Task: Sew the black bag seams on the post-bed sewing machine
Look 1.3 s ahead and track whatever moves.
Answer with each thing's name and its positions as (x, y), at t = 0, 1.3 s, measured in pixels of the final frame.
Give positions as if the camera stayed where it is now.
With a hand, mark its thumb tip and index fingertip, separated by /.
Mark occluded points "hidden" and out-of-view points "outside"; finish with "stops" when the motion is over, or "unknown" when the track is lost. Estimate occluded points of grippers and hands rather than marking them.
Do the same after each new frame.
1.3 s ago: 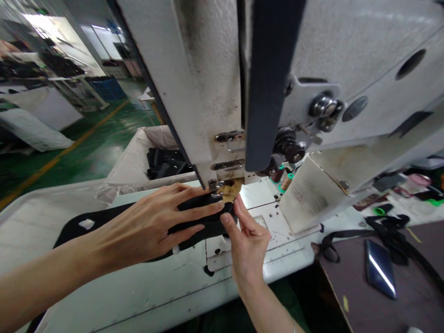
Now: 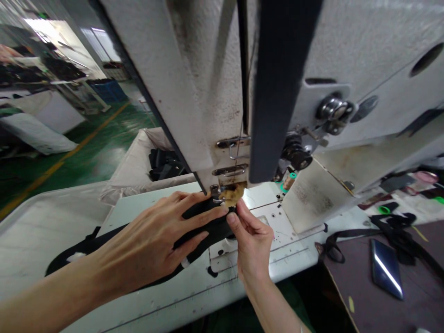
black bag with handle: (149, 248) (225, 264)
left hand: (201, 230)/(224, 209) (232, 248)/(226, 208)
right hand: (230, 215)/(239, 202) (242, 221)/(239, 210)

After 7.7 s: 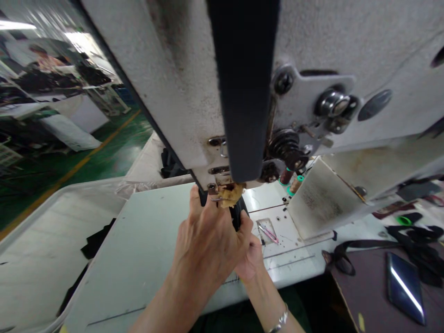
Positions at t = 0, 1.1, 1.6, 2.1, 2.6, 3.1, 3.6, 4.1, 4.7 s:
black bag with handle: (222, 205) (219, 232) (216, 218) (217, 222) (217, 227) (218, 232) (220, 229) (202, 202) (200, 209)
left hand: (238, 211)/(234, 196) (210, 220)/(222, 216) (211, 236)/(231, 222) (204, 230)/(232, 215) (211, 227)/(230, 210) (206, 227)/(231, 211) (209, 233)/(228, 213) (211, 232)/(226, 209) (206, 203)/(216, 196)
right hand: (241, 224)/(231, 216) (234, 218)/(242, 204) (240, 221)/(240, 208) (236, 218)/(238, 202) (235, 216)/(239, 199) (236, 214)/(236, 197) (234, 212)/(235, 196) (234, 213)/(236, 195) (216, 217)/(231, 197)

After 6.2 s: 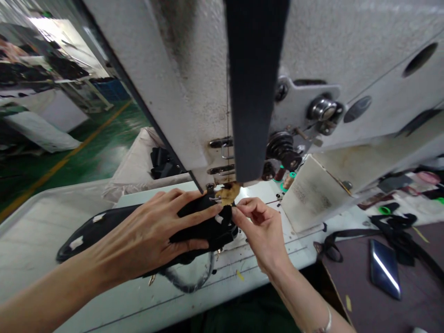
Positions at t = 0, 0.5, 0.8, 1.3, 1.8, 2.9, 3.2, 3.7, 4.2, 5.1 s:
black bag with handle: (153, 236) (153, 240) (156, 230) (158, 231) (159, 236) (160, 231) (157, 238) (155, 249) (155, 250) (161, 238)
right hand: (234, 213)/(239, 218) (236, 223)/(226, 217) (236, 218)/(228, 208) (231, 214)/(236, 197) (226, 210)/(236, 194) (227, 217)/(233, 201) (230, 213)/(234, 196) (231, 216)/(234, 199) (235, 204)/(235, 194) (230, 204)/(234, 197)

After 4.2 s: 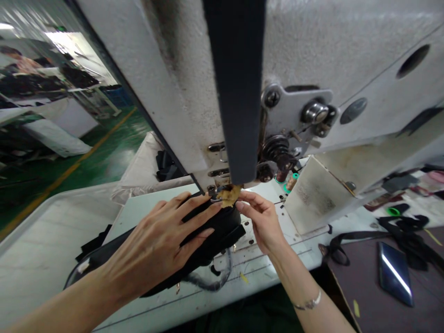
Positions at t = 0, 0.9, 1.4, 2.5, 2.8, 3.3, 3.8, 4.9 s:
black bag with handle: (160, 250) (165, 238) (162, 242) (162, 236) (163, 236) (167, 233) (166, 239) (165, 259)
left hand: (206, 229)/(222, 206) (199, 226)/(221, 207) (199, 225)/(225, 211) (200, 221)/(225, 209) (201, 222)/(226, 209) (203, 219)/(228, 206) (202, 217)/(230, 207) (205, 232)/(226, 208)

